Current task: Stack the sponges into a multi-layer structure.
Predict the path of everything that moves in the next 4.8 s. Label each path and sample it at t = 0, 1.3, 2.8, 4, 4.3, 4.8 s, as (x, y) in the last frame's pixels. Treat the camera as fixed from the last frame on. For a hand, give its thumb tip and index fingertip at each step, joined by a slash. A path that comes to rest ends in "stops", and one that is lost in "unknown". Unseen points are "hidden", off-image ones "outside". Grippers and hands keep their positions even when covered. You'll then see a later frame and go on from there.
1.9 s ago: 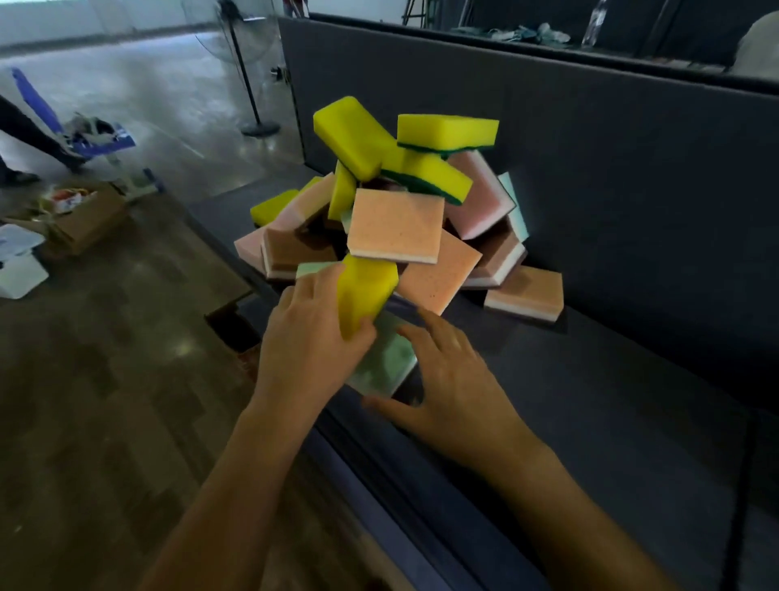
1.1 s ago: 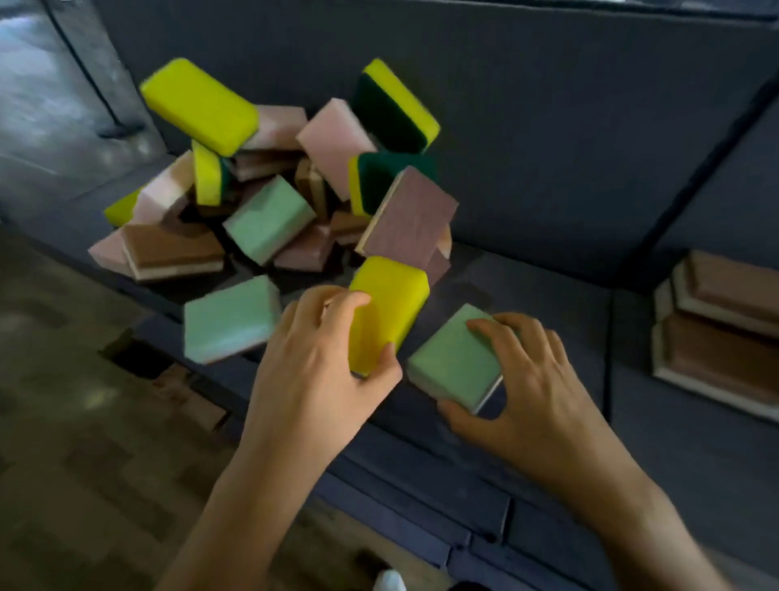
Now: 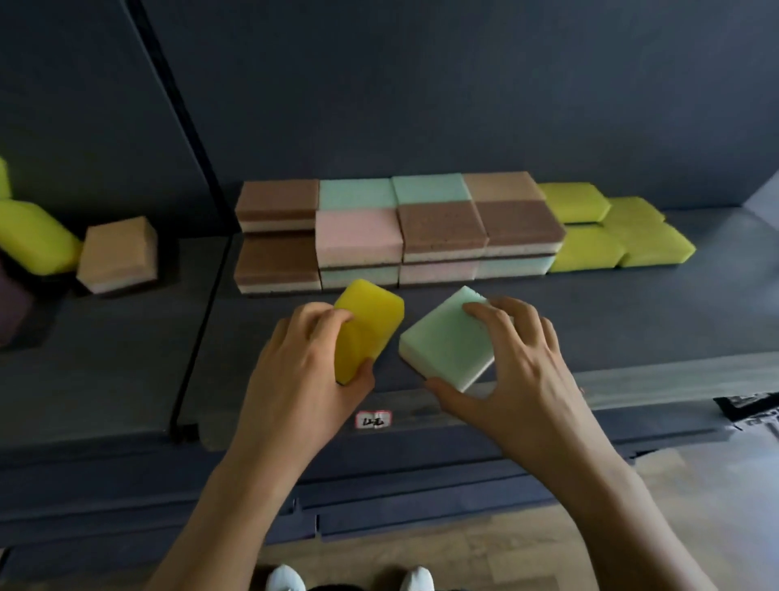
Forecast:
mint green sponge: (448, 340) (445, 316) (281, 250) (287, 243) (270, 241) (270, 241)
left hand: (366, 368)/(349, 320) (419, 326)/(418, 285) (259, 277)/(257, 230) (278, 273)/(276, 228) (337, 316)/(340, 277) (389, 344)/(370, 304)
right hand: (430, 389)/(468, 310) (439, 357)/(459, 289) (342, 270)/(328, 214) (351, 271)/(347, 227) (381, 293)/(377, 259) (402, 309)/(399, 274)

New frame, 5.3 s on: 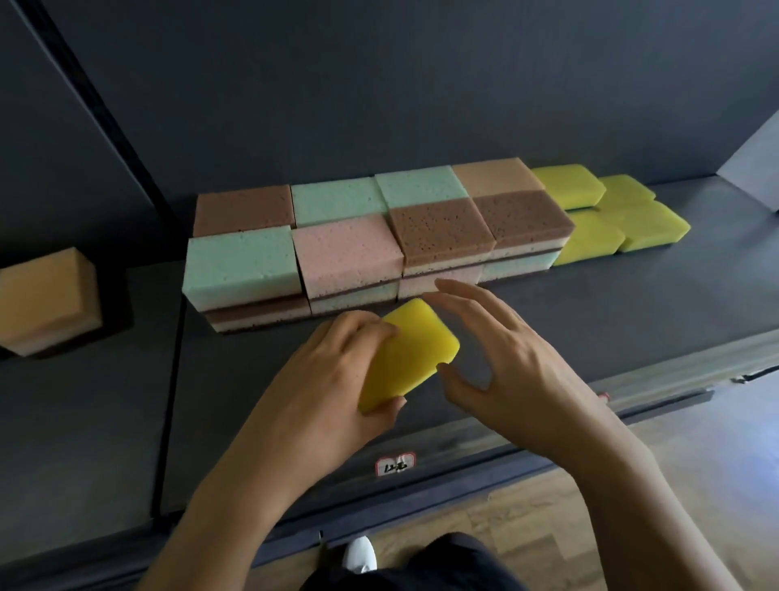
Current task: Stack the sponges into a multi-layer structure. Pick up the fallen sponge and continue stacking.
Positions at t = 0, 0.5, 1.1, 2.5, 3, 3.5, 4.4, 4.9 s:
yellow sponge: (408, 353) (569, 312) (685, 252) (613, 180) (636, 177) stops
left hand: (405, 403)/(401, 330) (571, 363)/(554, 269) (701, 287)/(675, 211) (612, 211)/(602, 183) (619, 207)/(605, 174) (323, 553)/(266, 514) unknown
right hand: (442, 366)/(428, 291) (579, 346)/(572, 269) (688, 284)/(672, 229) (618, 205)/(608, 175) (652, 182)/(642, 154) (401, 482)/(344, 429) unknown

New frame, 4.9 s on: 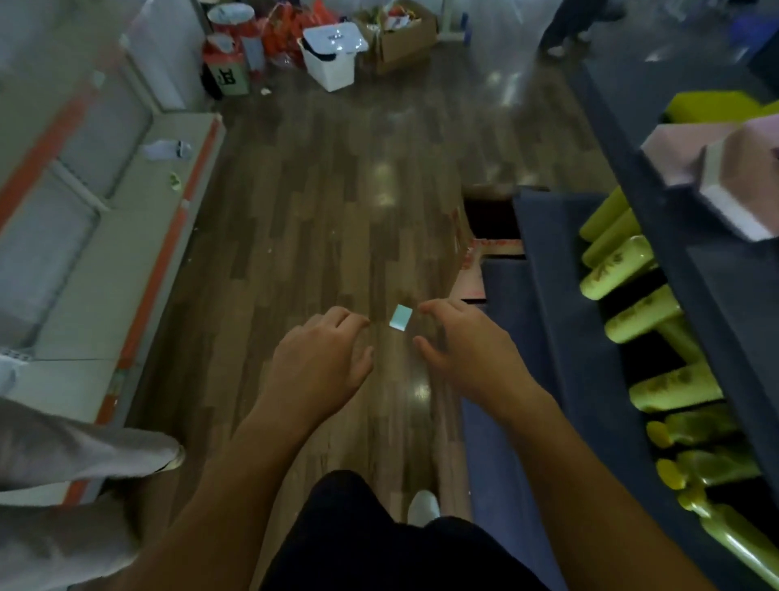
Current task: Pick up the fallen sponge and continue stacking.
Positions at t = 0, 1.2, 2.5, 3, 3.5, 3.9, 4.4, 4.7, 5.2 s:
mint green sponge: (400, 318) (397, 309) (422, 236) (551, 346) outside hidden hidden hidden hidden
left hand: (374, 347)/(369, 320) (377, 310)/(378, 307) (390, 243)/(396, 239) (487, 323)/(509, 313) outside outside unknown
right hand: (416, 335)/(418, 304) (394, 312)/(406, 304) (413, 257)/(438, 239) (515, 367)/(598, 358) outside unknown

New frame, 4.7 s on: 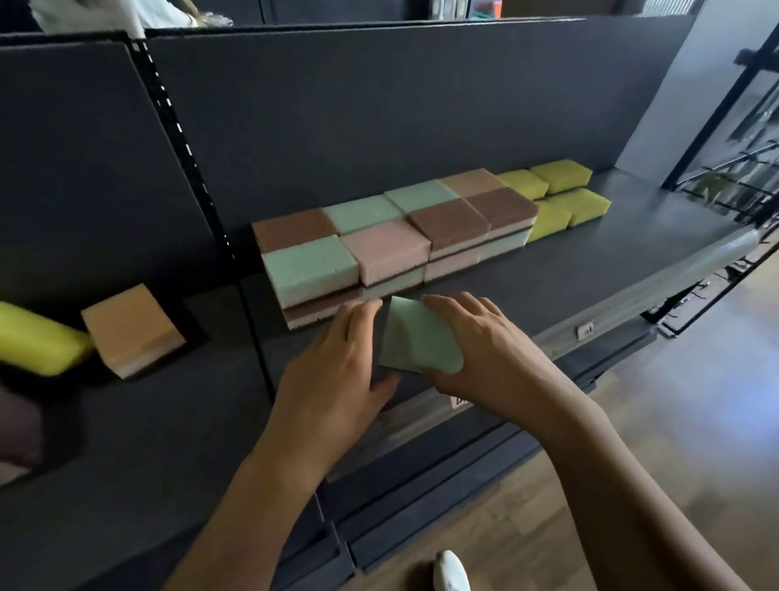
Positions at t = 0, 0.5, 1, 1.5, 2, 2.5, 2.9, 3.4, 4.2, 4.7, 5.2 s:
mint green sponge: (419, 338) (418, 324) (396, 337) (445, 312) (519, 277) (511, 277) (511, 273) (505, 272) (515, 261) stops
orange sponge: (133, 330) (133, 330) (133, 330) (133, 330) (133, 330) (133, 330) (133, 330) (133, 330) (133, 330) (133, 330) (111, 334)
orange sponge with dark scouring pad: (18, 436) (18, 436) (18, 436) (18, 436) (18, 436) (18, 436) (18, 436) (18, 436) (18, 436) (18, 436) outside
left hand: (405, 367)/(386, 293) (434, 346)/(392, 285) (416, 355)/(373, 297) (461, 327)/(427, 263) (524, 271)/(504, 228) (510, 242)/(498, 224) (491, 234)/(497, 215) (486, 233)/(494, 217) (368, 313)/(344, 289) (125, 432)/(95, 403) (1, 449)/outside
right hand: (422, 372)/(416, 293) (438, 353)/(414, 271) (410, 363)/(383, 303) (457, 336)/(437, 278) (536, 296)/(518, 253) (535, 297)/(516, 257) (536, 283)/(520, 262) (529, 284)/(511, 255) (413, 304)/(389, 275) (134, 379)/(113, 334) (99, 362)/(121, 318)

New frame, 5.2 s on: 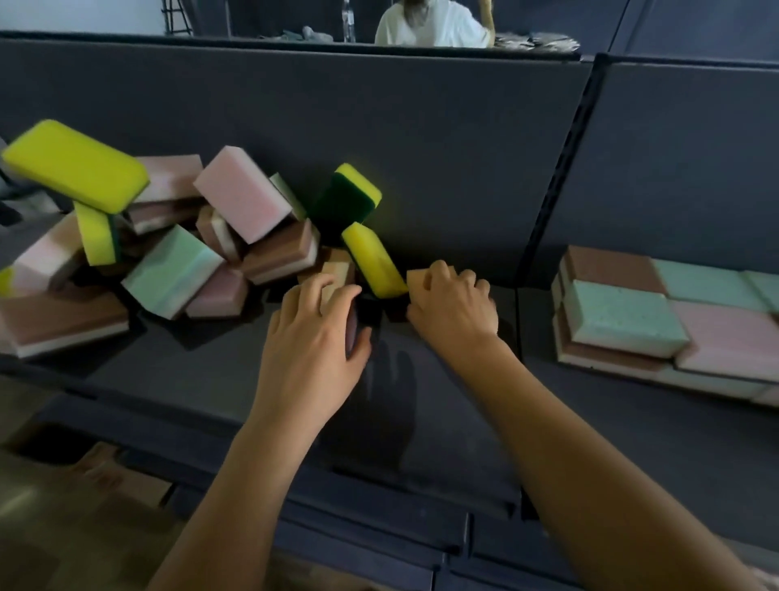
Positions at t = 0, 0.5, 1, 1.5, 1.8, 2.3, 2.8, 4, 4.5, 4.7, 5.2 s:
orange sponge: (425, 288) (504, 361) (736, 416) outside outside outside outside outside outside outside outside
orange sponge with dark scouring pad: (338, 296) (365, 316) (610, 381) (718, 419) (713, 407) (681, 426) stops
left hand: (362, 335)/(351, 291) (370, 355)/(374, 296) (629, 442)/(649, 374) (738, 493)/outside outside outside outside outside outside outside outside
right hand: (413, 304)/(437, 279) (492, 400)/(513, 357) (713, 464)/(760, 408) outside outside outside outside outside outside outside outside

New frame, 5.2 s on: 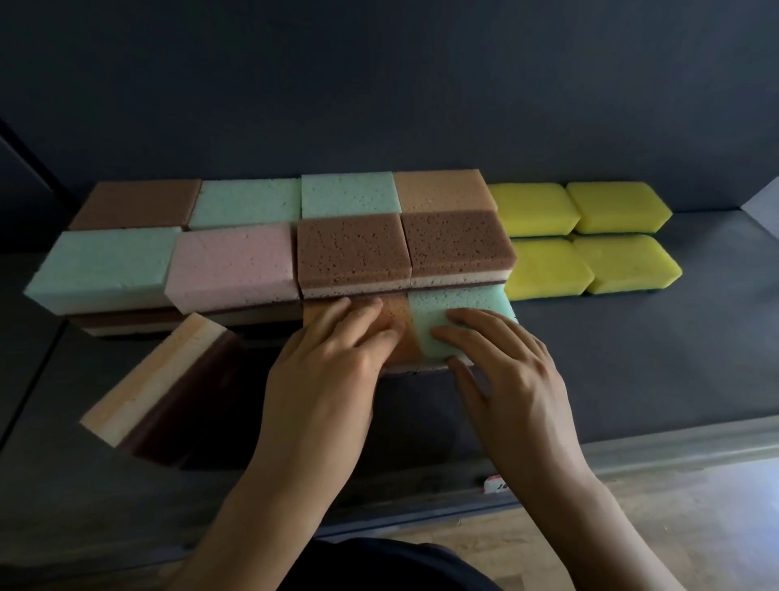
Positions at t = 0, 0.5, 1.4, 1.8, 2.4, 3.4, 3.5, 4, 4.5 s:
orange sponge with dark scouring pad: (164, 388) (164, 388) (181, 393) (180, 409) (209, 384) (243, 364) (248, 358) (256, 343) (229, 357)
left hand: (353, 372)/(389, 328) (270, 406)/(269, 349) (96, 462)/(104, 385) (128, 491)/(119, 408) (178, 472)/(171, 400) (226, 420)/(249, 369) (232, 407)/(259, 360) (249, 383)/(275, 343) (236, 414)/(238, 362)
right hand: (458, 357)/(442, 332) (367, 370)/(361, 333) (141, 437)/(158, 364) (145, 475)/(153, 391) (332, 396)/(317, 337) (346, 379)/(320, 344) (344, 378)/(320, 343) (343, 374)/(314, 336) (297, 391)/(283, 356)

